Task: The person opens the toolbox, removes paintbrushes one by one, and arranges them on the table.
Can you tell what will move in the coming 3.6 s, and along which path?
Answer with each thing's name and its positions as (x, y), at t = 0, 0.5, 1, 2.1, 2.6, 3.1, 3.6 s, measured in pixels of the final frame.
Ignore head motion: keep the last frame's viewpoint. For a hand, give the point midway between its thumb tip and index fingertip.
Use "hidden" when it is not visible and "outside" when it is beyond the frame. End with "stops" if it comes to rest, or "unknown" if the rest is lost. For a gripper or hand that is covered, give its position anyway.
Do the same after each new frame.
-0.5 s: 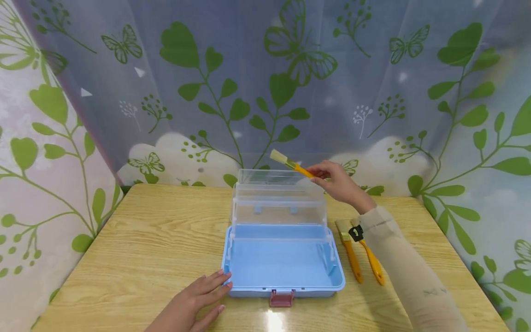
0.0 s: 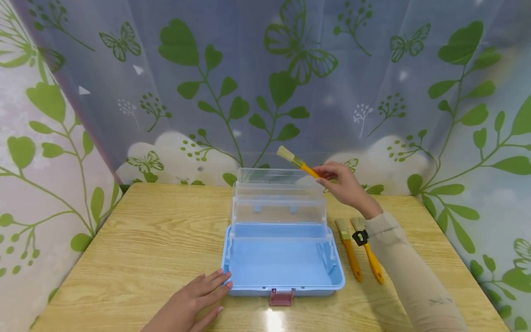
small paintbrush with orange handle: (304, 166) (309, 171) (321, 174) (362, 194) (386, 208) (399, 220) (404, 235)
right hand: (312, 176) (318, 180) (327, 185) (362, 205) (383, 219) (394, 230) (399, 241)

